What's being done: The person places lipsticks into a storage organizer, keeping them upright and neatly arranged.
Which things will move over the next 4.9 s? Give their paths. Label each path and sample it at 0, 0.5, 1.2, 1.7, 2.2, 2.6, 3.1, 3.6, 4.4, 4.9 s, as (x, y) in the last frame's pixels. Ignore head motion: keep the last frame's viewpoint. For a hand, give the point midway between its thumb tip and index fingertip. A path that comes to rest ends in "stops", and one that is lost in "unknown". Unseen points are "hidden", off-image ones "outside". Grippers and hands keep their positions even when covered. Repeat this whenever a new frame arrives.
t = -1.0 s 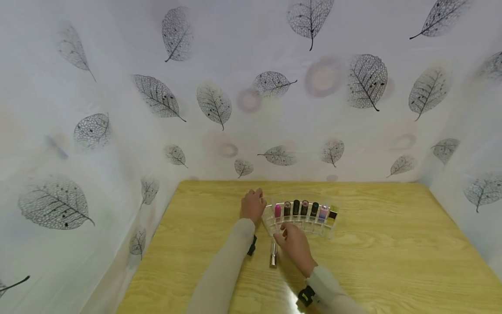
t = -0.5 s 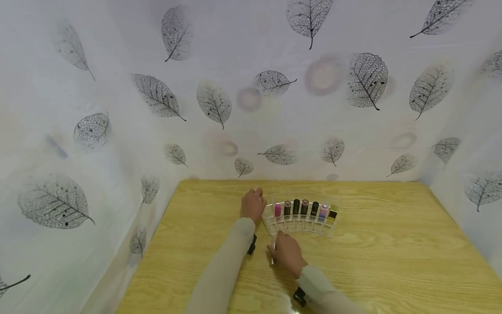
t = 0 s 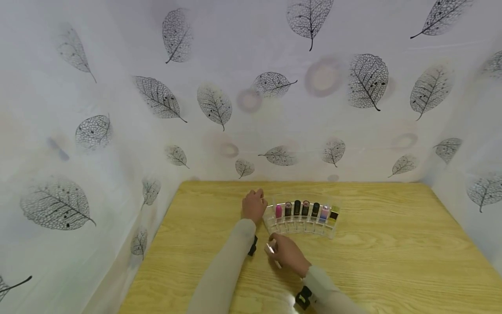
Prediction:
brown lipstick with clear cap: (273, 255) (287, 241) (307, 224) (308, 220) (305, 221) (306, 223) (302, 219) (286, 213) (271, 208) (269, 211)
left hand: (262, 200) (262, 199) (283, 201) (307, 226) (306, 228) (304, 227) (276, 208) (259, 197) stops
right hand: (268, 248) (285, 231) (308, 215) (310, 212) (309, 215) (307, 216) (302, 212) (286, 205) (268, 203) (266, 208)

